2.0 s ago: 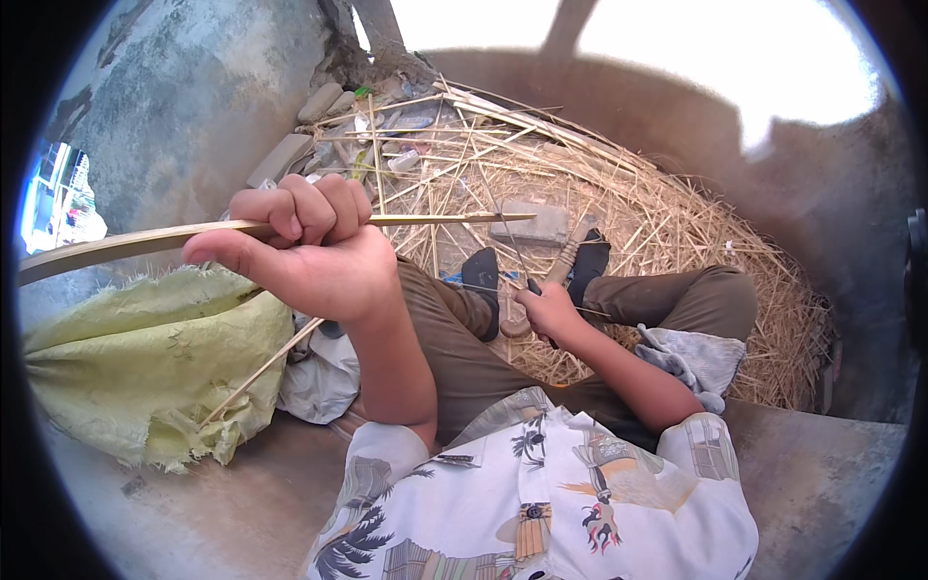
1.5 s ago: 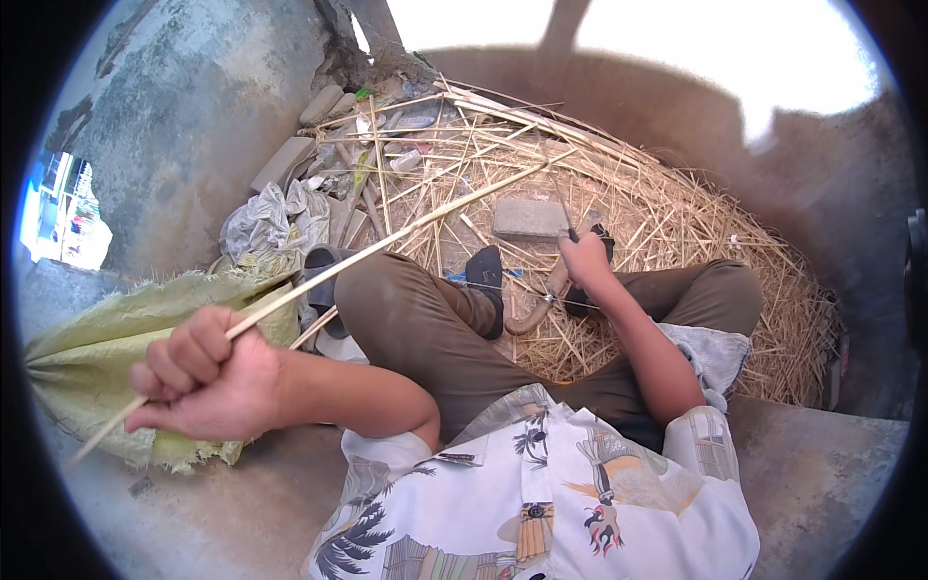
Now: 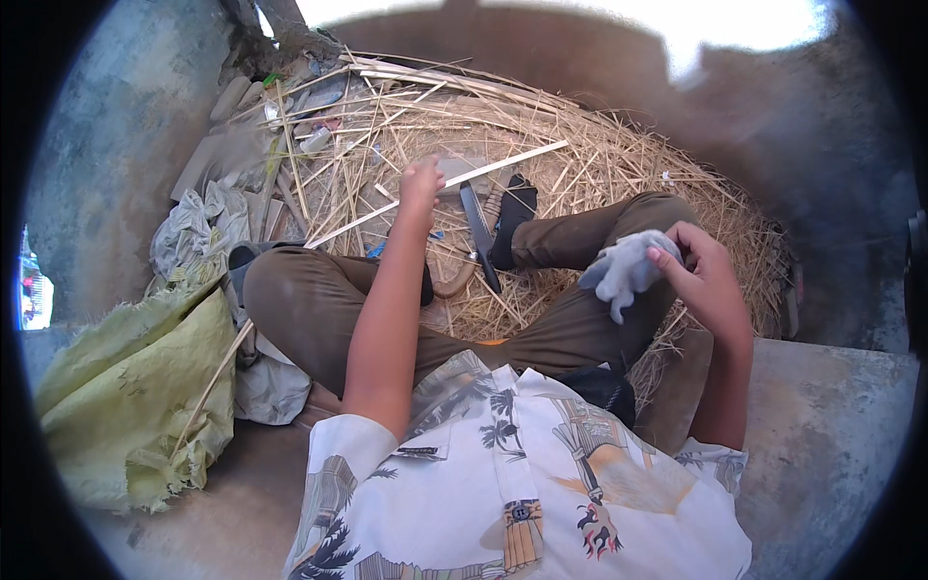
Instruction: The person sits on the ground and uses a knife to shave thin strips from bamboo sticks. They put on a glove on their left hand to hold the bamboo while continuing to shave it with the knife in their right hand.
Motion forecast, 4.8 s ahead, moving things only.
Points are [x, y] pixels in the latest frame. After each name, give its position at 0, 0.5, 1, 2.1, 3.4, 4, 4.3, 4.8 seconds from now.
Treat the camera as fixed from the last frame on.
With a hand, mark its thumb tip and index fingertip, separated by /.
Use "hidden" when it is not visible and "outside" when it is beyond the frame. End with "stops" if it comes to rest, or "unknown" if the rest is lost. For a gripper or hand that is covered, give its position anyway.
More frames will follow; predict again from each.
long bamboo strip: [439, 187] [355, 215] stops
grey knit work glove: [626, 270] [517, 177] [517, 186] [494, 173] [443, 163] [406, 161] [411, 152] [423, 151]
left hand: [434, 158]/[432, 163] [551, 214]/[527, 167] [525, 197]/[528, 186] [522, 203]/[516, 188] [452, 150]/[465, 141] [410, 135]/[425, 118] [423, 122]/[435, 97] [426, 134]/[427, 109]
right hand: [655, 259]/[670, 257] [536, 140]/[536, 142] [529, 181]/[535, 162] [508, 198]/[497, 184] [496, 199]/[501, 180] [448, 231]/[453, 225] stops

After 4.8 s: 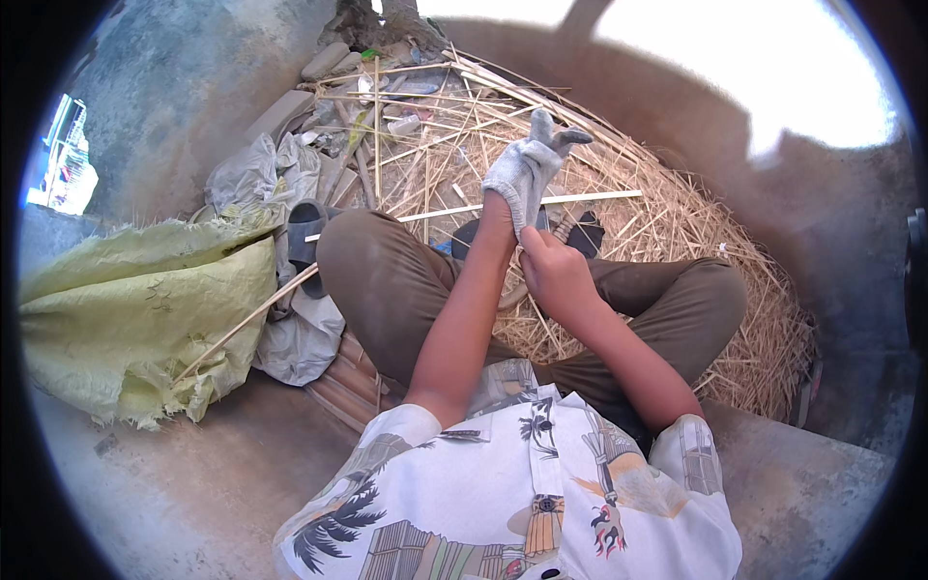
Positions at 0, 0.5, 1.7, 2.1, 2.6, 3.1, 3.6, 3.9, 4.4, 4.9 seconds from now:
grey knit work glove: [528, 167] [538, 167] [521, 175] [506, 163] [496, 171] [506, 173] [533, 191] [555, 216] [527, 166] [505, 184]
left hand: [525, 151]/[532, 127] [587, 181]/[613, 138] [584, 177]/[600, 108] [565, 165]/[590, 105] [554, 161]/[579, 107] [518, 133]/[575, 89] [533, 164]/[582, 139] [556, 199]/[586, 172] [515, 144]/[547, 113] [515, 159]/[505, 133]
right hand: [528, 252]/[533, 242] [581, 184]/[587, 176] [602, 171]/[576, 162] [620, 167]/[611, 153] [597, 170]/[584, 152] [586, 151]/[586, 131] [577, 170]/[574, 159] [562, 180]/[567, 172] [535, 221]/[544, 188] [498, 245]/[507, 239]

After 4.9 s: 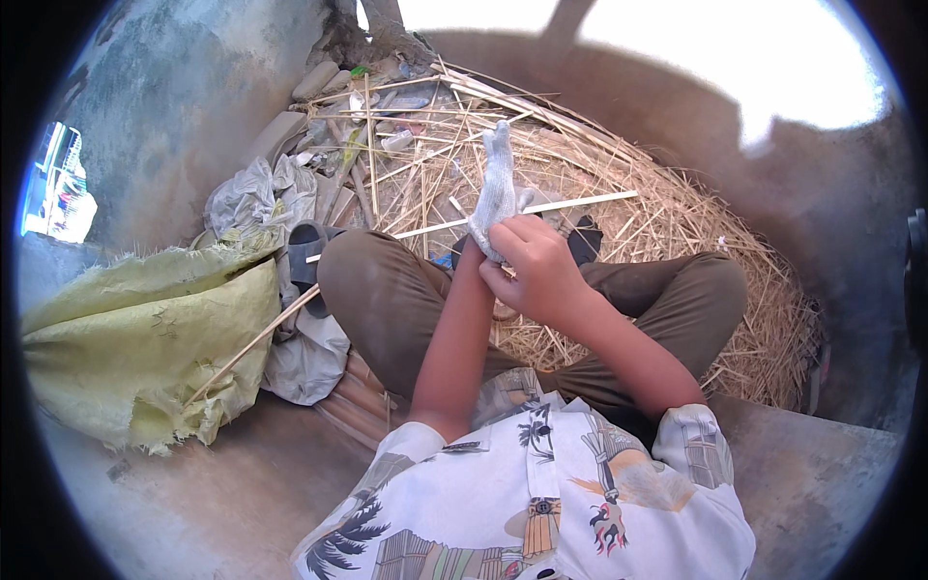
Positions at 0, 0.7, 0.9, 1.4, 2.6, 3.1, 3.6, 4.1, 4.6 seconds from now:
grey knit work glove: [497, 196] [472, 191] [487, 195] [493, 208] [540, 253] [530, 237] [535, 234] [472, 199] [487, 203]
left hand: [506, 170]/[496, 145] [409, 144]/[457, 112] [433, 137]/[500, 98] [472, 146]/[535, 106] [559, 199]/[595, 171] [520, 155]/[604, 143] [614, 252]/[639, 180] [515, 157]/[471, 124] [509, 136]/[465, 133]
right hand: [494, 257]/[502, 251] [495, 297]/[511, 284] [515, 252]/[542, 248] [567, 173]/[559, 167] [557, 215]/[539, 177] [605, 149]/[601, 165] [624, 117]/[620, 126] [486, 272]/[483, 236] [490, 286]/[499, 285]

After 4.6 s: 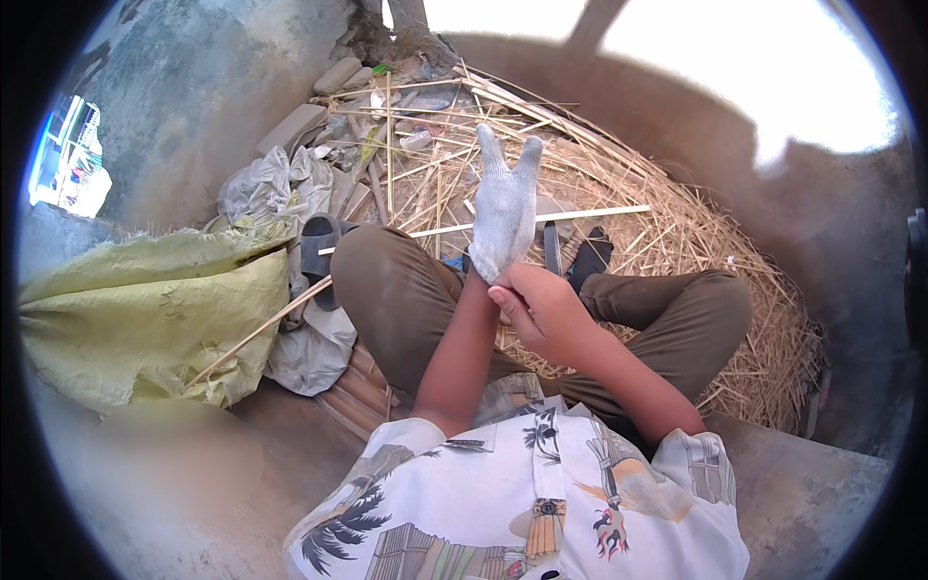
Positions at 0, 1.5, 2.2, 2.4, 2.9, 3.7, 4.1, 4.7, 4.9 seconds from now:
long bamboo strip: [464, 228] [461, 181] [614, 36] [601, 55] [526, 41] [385, 177] [390, 127] [587, 104] [663, 146]
black knife: [551, 249] [560, 252] [576, 138] [526, 189] [505, 161] [519, 185] [666, 136] [632, 194] [530, 198]
grey knit work glove: [505, 207] [384, 214] [427, 68] [461, 87] [361, 111] [374, 108] [360, 114] [389, 117] [422, 126]
left hand: [531, 144]/[487, 138] [397, 175]/[406, 169] outside/[445, 11] outside/[455, 45] [244, 16]/[360, 46] outside/[387, 71] outside/[366, 75] [275, 6]/[379, 85] [303, 13]/[406, 93]
right hand: [502, 289]/[511, 289] [555, 284]/[563, 291] [577, 215]/[579, 232] [525, 234]/[536, 245] [524, 235]/[534, 256] [532, 240]/[551, 263] [597, 218]/[607, 248] [540, 242]/[539, 266] [512, 263]/[523, 278]

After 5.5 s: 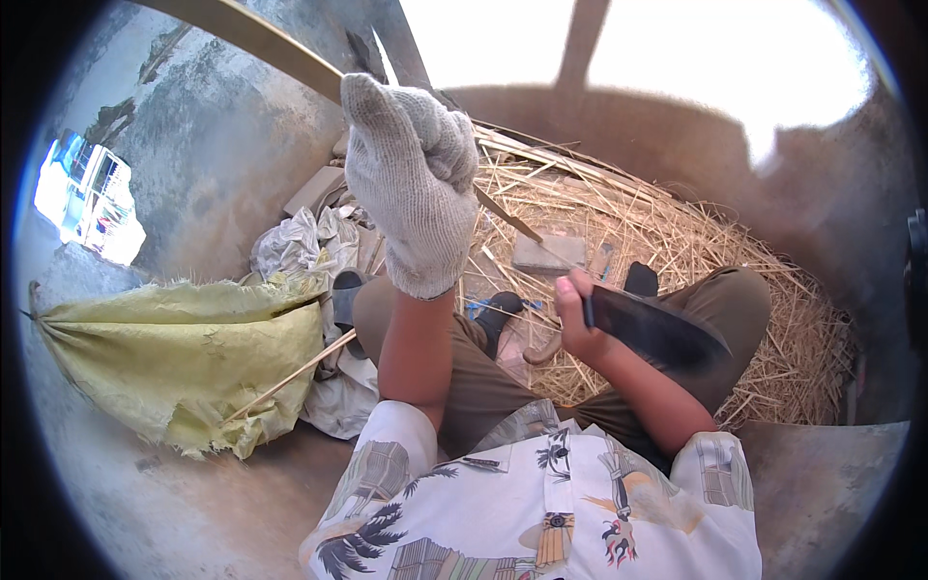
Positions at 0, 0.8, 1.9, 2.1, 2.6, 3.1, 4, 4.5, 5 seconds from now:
long bamboo strip: [478, 194] [489, 196] [493, 184] [427, 82] [374, 240] [386, 230] [445, 184] [417, 184] [395, 177]
black knife: [642, 326] [679, 312] [527, 230] [557, 285] [498, 222] [581, 181] [550, 188] [550, 176] [532, 237]
grey knit work glove: [415, 186] [424, 182] [426, 173] [484, 193] [218, 313] [188, 374] [374, 185] [346, 187] [329, 186]
left hand: [330, 108]/[408, 164] [352, 96]/[433, 158] [318, 96]/[418, 158] [340, 116]/[447, 183] [110, 319]/[172, 322] [124, 390]/[156, 385] [263, 132]/[350, 171] [239, 149]/[322, 176] [232, 143]/[310, 172]
right hand: [553, 278]/[566, 303] [569, 267]/[576, 294] [530, 279]/[537, 296] [542, 295]/[551, 305] [530, 278]/[539, 284] [552, 242]/[572, 260] [526, 262]/[534, 281] [541, 255]/[547, 270] [532, 273]/[540, 286]

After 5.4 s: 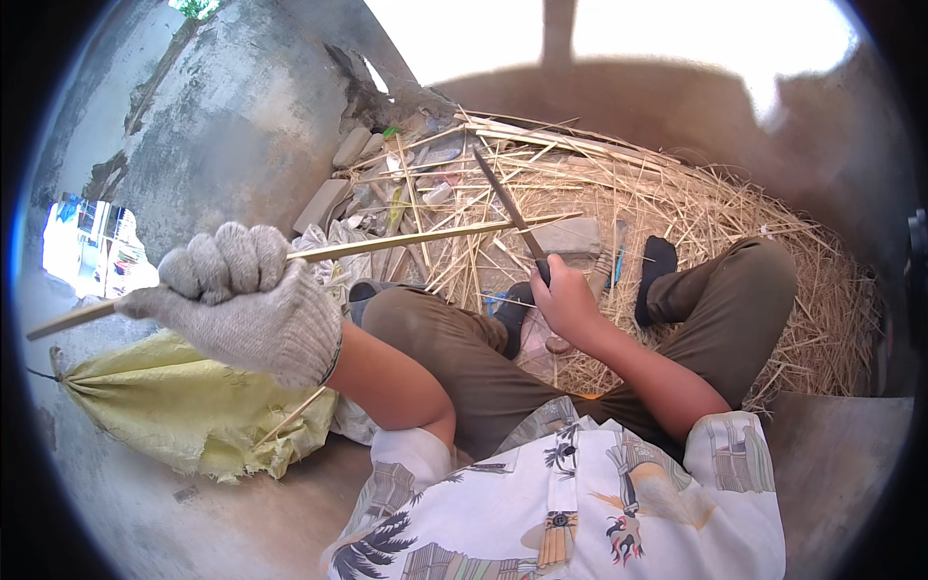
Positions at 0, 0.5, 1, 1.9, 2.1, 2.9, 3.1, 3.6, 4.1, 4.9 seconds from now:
long bamboo strip: [345, 249] [416, 301] [351, 246] [395, 203] [395, 202] [409, 208] [395, 206] [390, 211] [392, 202] [395, 199]
black knife: [515, 215] [647, 234] [623, 140] [509, 234] [540, 172] [504, 217] [561, 159] [577, 160] [555, 178] [562, 237]
grey knit work glove: [246, 309] [216, 456] [227, 326] [322, 221] [323, 219] [336, 224] [326, 222] [323, 227] [330, 215] [324, 216]
left hand: [134, 315]/[209, 314] [151, 481]/[184, 478] [119, 353]/[190, 340] [203, 193]/[294, 207] [201, 195]/[296, 207] [211, 194]/[316, 209] [208, 199]/[307, 209] [205, 204]/[302, 208] [239, 147]/[316, 187] [218, 185]/[301, 207]
right hand: [530, 277]/[545, 275] [627, 234]/[630, 240] [613, 178]/[624, 194] [533, 291]/[540, 300] [545, 262]/[552, 276] [523, 290]/[537, 301] [546, 257]/[555, 276] [545, 261]/[546, 273] [529, 284]/[536, 302] [562, 278]/[571, 292]

